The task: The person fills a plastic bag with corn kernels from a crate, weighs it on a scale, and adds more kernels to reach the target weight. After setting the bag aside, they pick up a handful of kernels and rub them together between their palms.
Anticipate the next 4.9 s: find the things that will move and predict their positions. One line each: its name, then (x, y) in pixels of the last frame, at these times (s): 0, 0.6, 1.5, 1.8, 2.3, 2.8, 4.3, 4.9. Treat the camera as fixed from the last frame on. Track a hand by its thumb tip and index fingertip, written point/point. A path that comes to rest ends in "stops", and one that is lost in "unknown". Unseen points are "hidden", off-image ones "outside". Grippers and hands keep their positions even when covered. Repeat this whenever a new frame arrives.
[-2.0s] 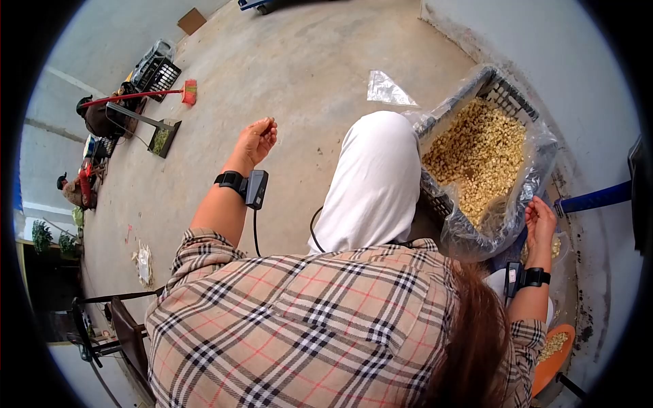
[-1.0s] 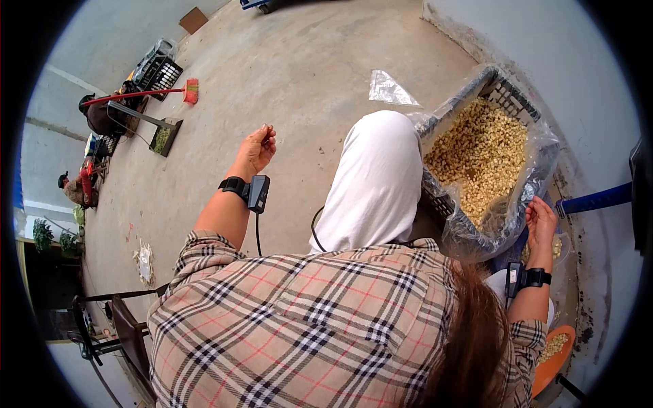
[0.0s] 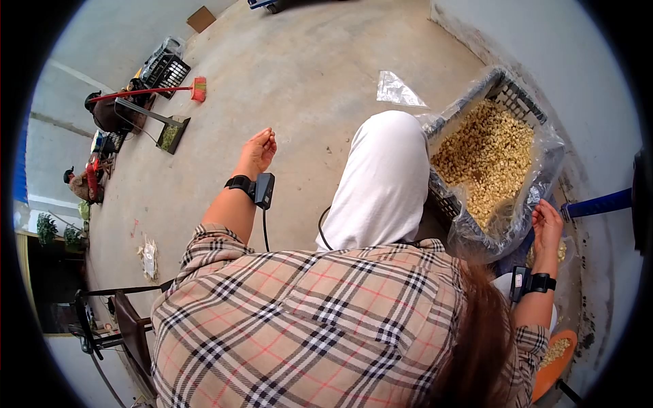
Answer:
small clear plastic bag: hidden hidden hidden hidden hidden hidden (559, 293) (582, 318)
left hand: (267, 132)/(270, 129) (265, 147)/(265, 140) (511, 180)/(517, 174) (503, 196)/(510, 189) (494, 203)/(504, 196) (471, 199)/(479, 195) (483, 169)/(490, 165) (502, 162)/(516, 163)
right hand: (543, 204)/(541, 199) (554, 218)/(554, 211) (546, 243)/(545, 237) (570, 263)/(570, 259) (590, 349)/(591, 344) (498, 392)/(498, 389) (545, 297)/(548, 297) (576, 342)/(581, 339)

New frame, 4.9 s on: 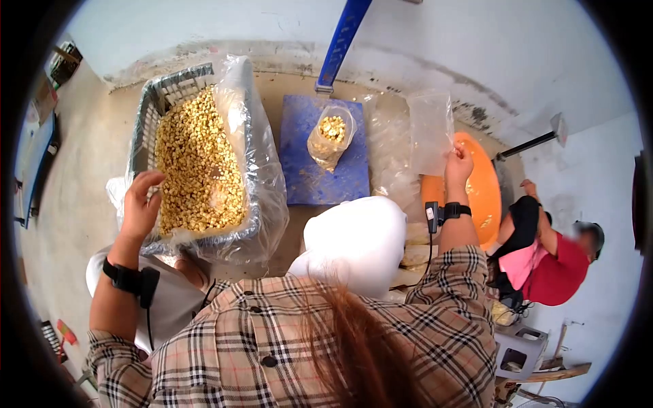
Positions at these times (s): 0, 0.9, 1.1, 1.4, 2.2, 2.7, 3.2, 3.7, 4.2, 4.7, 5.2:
small clear plastic bag: (430, 133) (169, 188) (179, 194) (198, 199) (231, 195) (259, 194) (312, 190) (294, 175) (286, 187) (295, 188) (288, 199)
left hand: (153, 194)/(161, 177) (126, 168)/(148, 174) (134, 160)/(153, 176) (161, 166)/(164, 188) (175, 186)/(199, 184) (255, 191)/(258, 177) (268, 190)/(290, 159) (258, 166)/(267, 148) (244, 181)/(248, 174) (260, 178)/(269, 179) (249, 173)/(270, 181)
right hand: (451, 152)/(453, 143) (217, 212)/(206, 215) (214, 209)/(205, 211) (225, 206)/(214, 208) (287, 231)/(272, 232) (266, 203)/(272, 162) (342, 162)/(335, 147) (334, 177)/(327, 168) (324, 172)/(318, 171) (314, 178)/(311, 182) (316, 164)/(320, 188)

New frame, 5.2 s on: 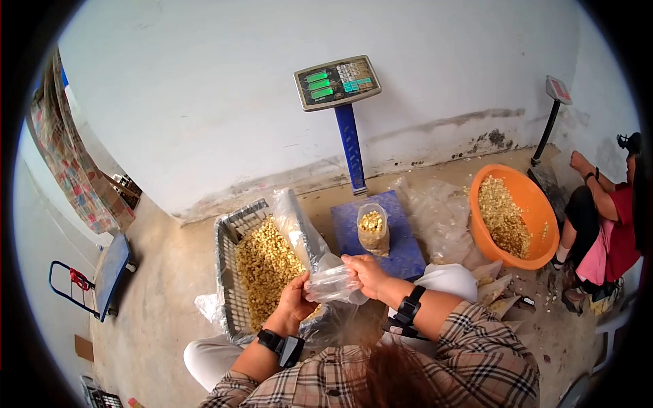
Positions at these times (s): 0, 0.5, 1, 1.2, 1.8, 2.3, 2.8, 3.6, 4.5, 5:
small clear plastic bag: (334, 283) (336, 279) (342, 266) (352, 269) (367, 255) (368, 266) (372, 261) (378, 252) stops
left hand: (306, 272)/(321, 275) (316, 280)/(323, 255) (324, 273)/(329, 252) (336, 273)/(339, 250) (344, 263)/(363, 239) (361, 241)/(367, 232) (376, 227)/(378, 223) stops
right hand: (343, 256)/(351, 270) (347, 273)/(343, 255) (354, 262)/(351, 252) (362, 257)/(361, 252) (377, 244)/(378, 244) (381, 251)/(381, 254) (380, 255)/(381, 255) (384, 248)/(384, 250) stops

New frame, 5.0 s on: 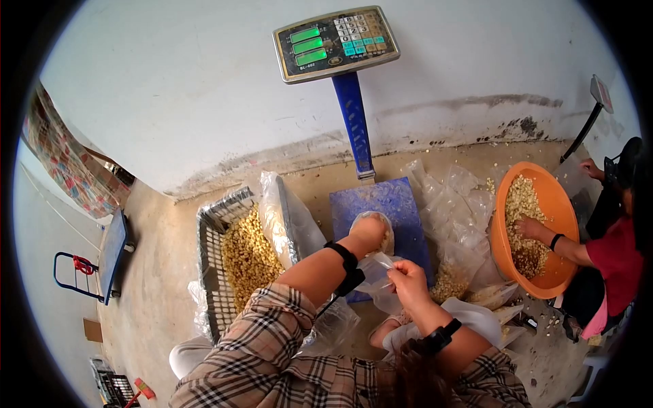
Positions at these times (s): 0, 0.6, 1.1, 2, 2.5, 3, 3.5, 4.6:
small clear plastic bag: (377, 279) (379, 278) (376, 279) (359, 308) (362, 310) (364, 311) (370, 307) (363, 291)
handful of corn kernels: hidden (376, 236) (368, 234) (360, 275) (360, 281) hidden hidden (359, 293)
left hand: (376, 236)/(381, 231) (376, 236)/(382, 231) (368, 247)/(373, 239) (370, 283)/(369, 273) (367, 288)/(367, 278) (369, 286)/(369, 261) (370, 288)/(378, 268) (340, 268)/(342, 269)
right hand: (389, 270)/(388, 272) (391, 268)/(390, 270) (392, 269)/(391, 270) (378, 281)/(374, 276) (379, 283)/(375, 277) (381, 283)/(377, 279) stops

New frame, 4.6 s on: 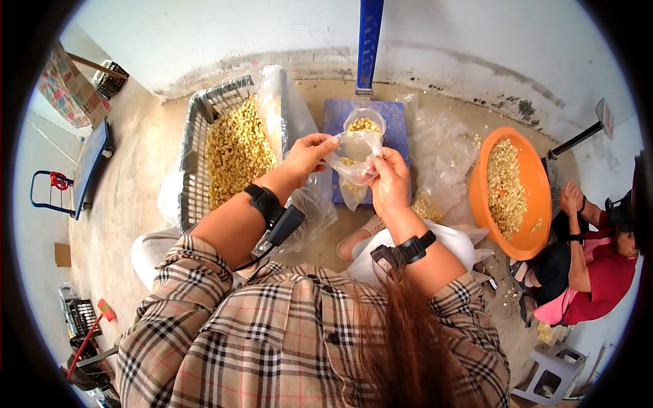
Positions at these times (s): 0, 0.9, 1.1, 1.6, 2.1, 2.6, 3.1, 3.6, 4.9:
small clear plastic bag: (354, 165) (349, 163) (348, 164) (345, 172) (344, 181) (352, 178) (346, 180) (360, 168) (368, 160)
handful of corn kernels: (350, 166) (350, 169) (348, 166) (346, 170) (347, 181) hidden hidden hidden hidden
left hand: (337, 137)/(336, 145) (332, 148)/(333, 153) (334, 148)/(333, 154) (331, 153)/(337, 155) (336, 160)/(340, 178) (341, 158)/(344, 174) (348, 135)/(345, 131) (367, 140)/(370, 136) (366, 145)/(373, 141)
right hand: (378, 156)/(374, 152) (363, 165)/(369, 156) (368, 160)/(374, 153) (365, 161)/(366, 166) (361, 161)/(355, 167) (365, 158)/(363, 164) (366, 163)/(365, 166) (373, 160)/(373, 163) (379, 153)/(378, 157)

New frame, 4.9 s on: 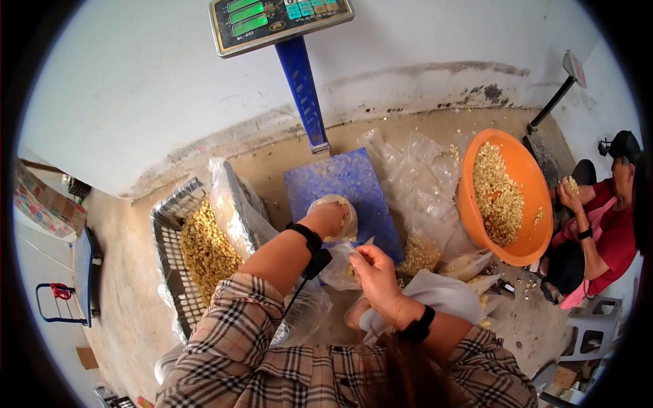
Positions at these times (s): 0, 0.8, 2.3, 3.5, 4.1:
small clear plastic bag: (342, 266) (340, 266) (337, 282) (311, 290) (316, 303)
handful of corn kernels: hidden (341, 224) (329, 258) (305, 267) hidden
left hand: (338, 225)/(345, 215) (335, 224)/(342, 218) (343, 276)/(339, 265) (319, 272)/(317, 261) (325, 278)/(330, 278)
right hand: (352, 256)/(352, 257) (354, 250)/(353, 253) (356, 254)/(351, 257) (321, 285)/(321, 277) (324, 283)/(324, 277)

